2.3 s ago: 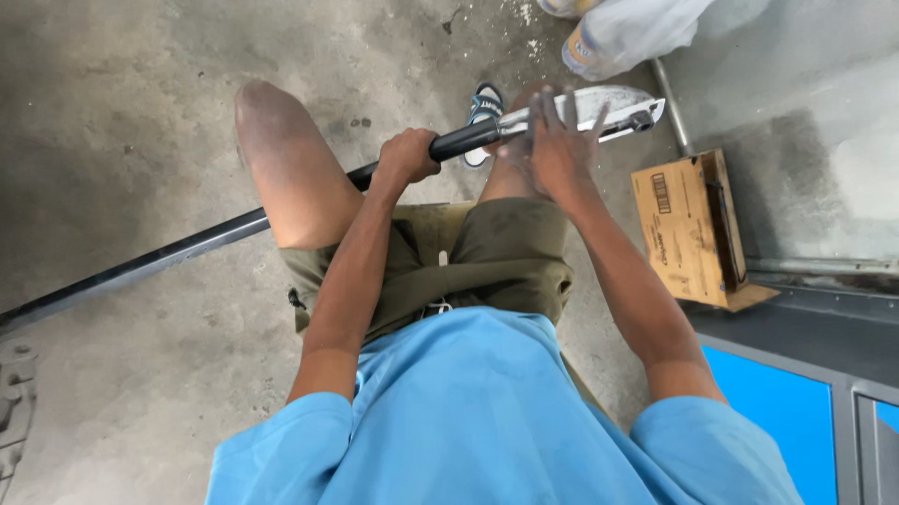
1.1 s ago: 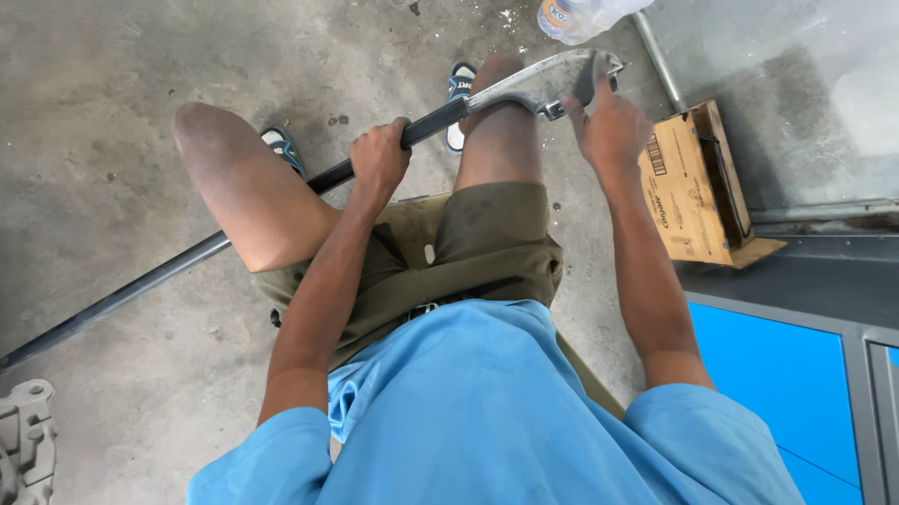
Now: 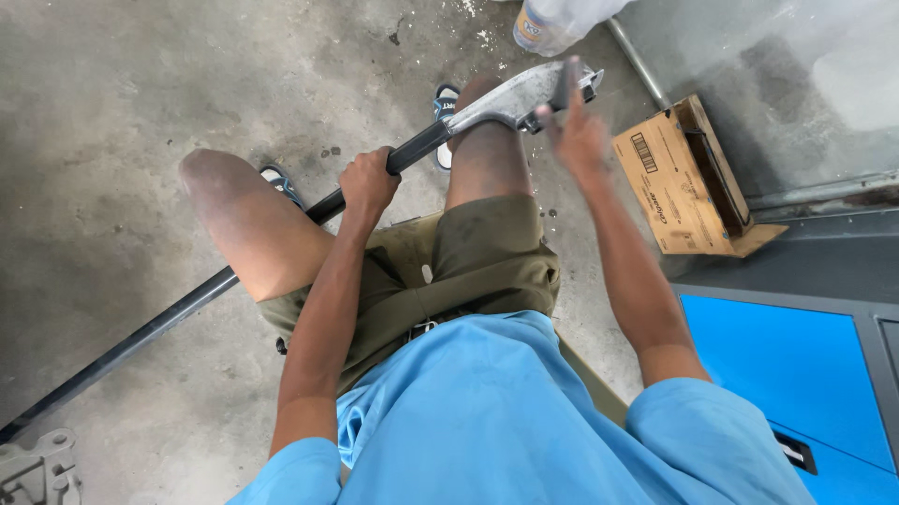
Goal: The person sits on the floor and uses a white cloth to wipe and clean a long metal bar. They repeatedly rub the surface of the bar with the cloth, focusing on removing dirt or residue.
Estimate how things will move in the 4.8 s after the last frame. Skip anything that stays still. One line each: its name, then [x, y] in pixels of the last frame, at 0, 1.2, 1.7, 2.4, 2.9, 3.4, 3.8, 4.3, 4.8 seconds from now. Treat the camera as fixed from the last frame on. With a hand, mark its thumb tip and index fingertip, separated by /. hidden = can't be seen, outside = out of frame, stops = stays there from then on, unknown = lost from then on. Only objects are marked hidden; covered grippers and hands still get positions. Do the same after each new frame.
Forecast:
small dark sandpaper piece: [563, 87] [563, 89] [543, 104] [520, 109] [528, 106] [567, 89] [566, 87] [532, 92] [570, 75]
left hand: [393, 174]/[391, 157] [392, 176]/[391, 157] [385, 173]/[375, 158] [377, 175]/[365, 155] [384, 170]/[379, 148] [394, 167]/[393, 145] stops
right hand: [529, 116]/[568, 63] [530, 112]/[587, 59] [503, 118]/[565, 71] [494, 132]/[546, 84] [502, 106]/[564, 83] [530, 99]/[577, 69] [536, 93]/[583, 63] [529, 83]/[579, 48] [533, 86]/[576, 53]

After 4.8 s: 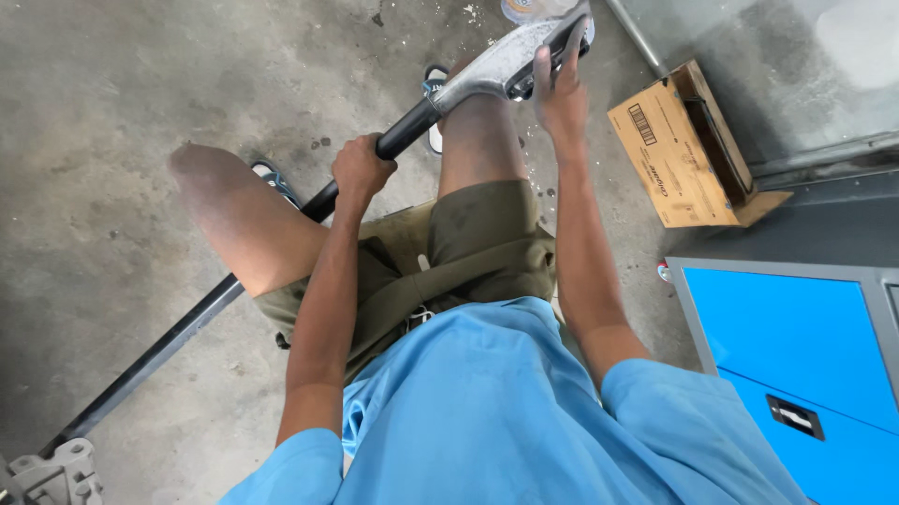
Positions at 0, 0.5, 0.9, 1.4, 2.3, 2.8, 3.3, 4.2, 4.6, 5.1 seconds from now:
small dark sandpaper piece: [562, 48] [517, 63] [534, 49] [549, 58] [524, 25] [525, 14] [531, 5] hidden hidden hidden
left hand: [390, 159]/[384, 136] [393, 161]/[385, 136] [393, 163]/[385, 139] [396, 179]/[386, 164] [398, 179]/[391, 170] [395, 178]/[391, 168] stops
right hand: [524, 61]/[568, 24] [505, 74]/[554, 28] [509, 71]/[561, 23] [511, 91]/[537, 55] [505, 70]/[506, 34] [506, 63]/[512, 32] [504, 49]/[516, 30] [447, 87]/[476, 62] [441, 102]/[462, 67] [441, 94]/[460, 61]

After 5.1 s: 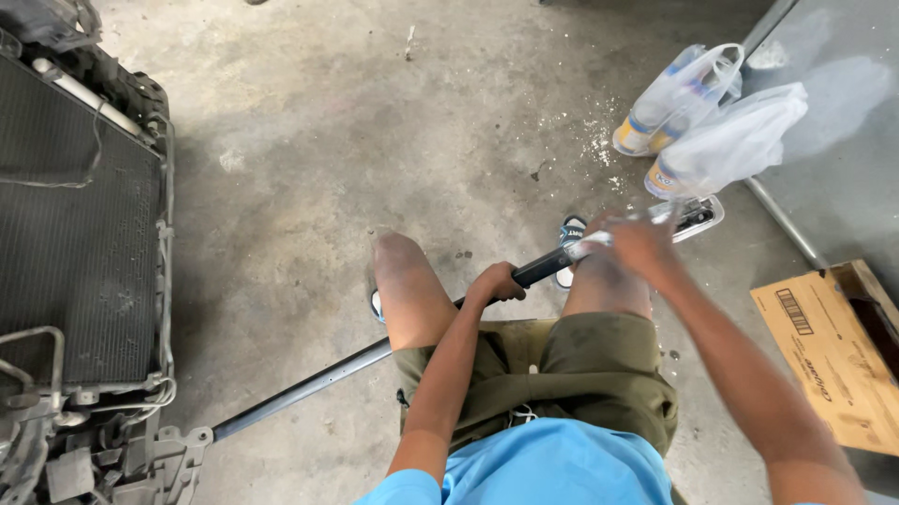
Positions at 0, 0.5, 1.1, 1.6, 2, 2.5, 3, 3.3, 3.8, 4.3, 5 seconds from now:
small dark sandpaper piece: hidden hidden [672, 214] [681, 213] [688, 212] [697, 211] [683, 221] [659, 230] [692, 217] [705, 213] hidden
left hand: [525, 297]/[524, 288] [524, 297]/[522, 287] [526, 297]/[523, 288] [525, 300]/[525, 289] [528, 299]/[528, 288] [527, 299]/[524, 288] [527, 283]/[519, 272] [532, 275]/[533, 263] [537, 290]/[530, 276] [531, 294]/[523, 282] [533, 296]/[530, 285]
right hand: [590, 241]/[612, 220] [589, 245]/[606, 227] [628, 219]/[654, 201] [624, 223]/[650, 213] [621, 231]/[643, 224] [641, 224]/[671, 209] [629, 244]/[668, 206] [618, 265]/[641, 222] [619, 255]/[650, 218] [640, 228]/[683, 202] [637, 236]/[667, 213]

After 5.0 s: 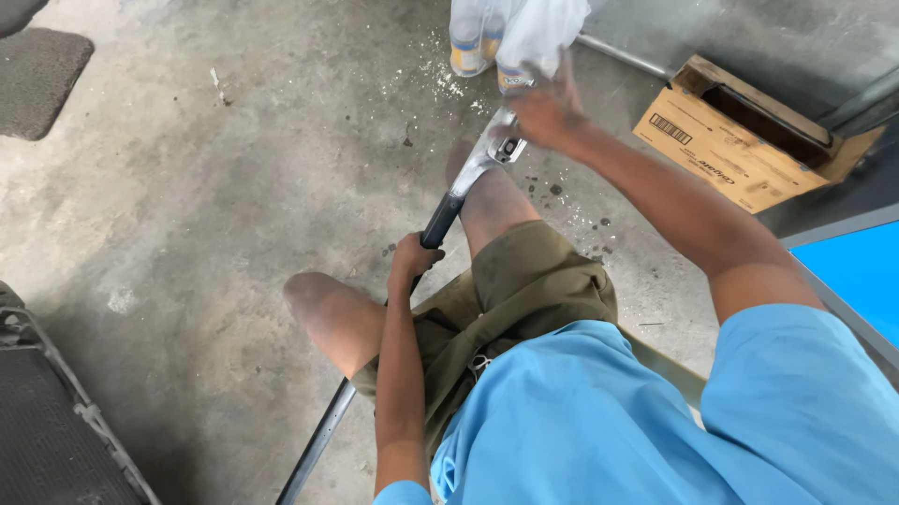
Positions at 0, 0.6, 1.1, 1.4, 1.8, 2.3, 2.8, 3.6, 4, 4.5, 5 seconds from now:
long black bar with silver end: [389, 300] [410, 285] stops
right hand: [487, 150]/[500, 114] [483, 154]/[496, 114] [476, 171]/[490, 139] [481, 142]/[504, 113] [482, 149]/[505, 121] [478, 173]/[494, 149] [461, 181]/[486, 157] [478, 155]/[498, 120] [488, 154]/[495, 123] [473, 174]/[489, 142] [473, 177]/[488, 146]

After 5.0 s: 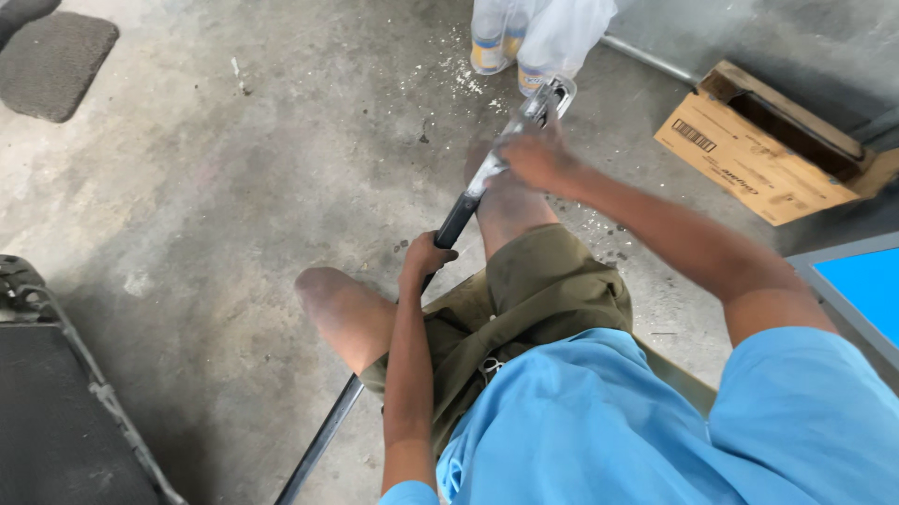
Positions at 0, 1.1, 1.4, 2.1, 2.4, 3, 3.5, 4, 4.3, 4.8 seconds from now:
long black bar with silver end: [423, 285] [421, 280] [400, 291] [399, 288] [401, 289] [404, 289] [400, 290] [401, 288] [401, 289] [412, 280]
small dark sandpaper piece: hidden hidden [524, 112] [524, 101] [525, 105] [509, 138] [521, 105] [527, 98] [526, 110] [517, 128]
left hand: [458, 253]/[447, 242] [460, 252]/[450, 245] [456, 249]/[447, 245] [457, 248]/[447, 245] [457, 250]/[447, 245] [458, 250]/[449, 247] [458, 250]/[449, 247] [458, 249]/[448, 246] [460, 251]/[449, 245] [512, 145]/[493, 133]
right hand: [490, 176]/[507, 145] [508, 137]/[520, 110] [498, 153]/[515, 126] [505, 141]/[517, 111] [509, 154]/[521, 123] [500, 153]/[508, 127] [502, 141]/[520, 129] [510, 117]/[520, 99] [506, 128]/[515, 118] [506, 104]/[522, 106]

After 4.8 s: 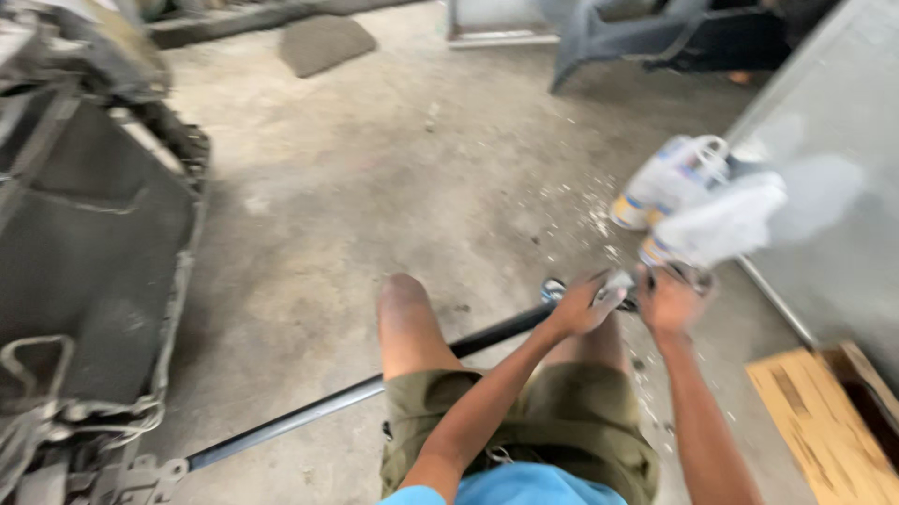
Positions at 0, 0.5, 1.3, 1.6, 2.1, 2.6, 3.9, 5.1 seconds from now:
small dark sandpaper piece: [634, 284] [618, 293] [614, 314] [619, 293] [635, 295] [609, 300] [652, 299] [649, 288]
left hand: [624, 294]/[612, 275] [647, 313]/[639, 278] [647, 357]/[614, 301] [667, 321]/[630, 279] [678, 315]/[644, 274] [644, 323]/[617, 275] [683, 330]/[664, 283] [679, 325]/[660, 275]
right hand: [637, 261]/[650, 270] [687, 253]/[694, 250] [712, 264]/[697, 262] [718, 263]/[702, 261] [720, 264]/[704, 261] [715, 266]/[700, 262] [717, 267]/[702, 262] [708, 268]/[694, 264]

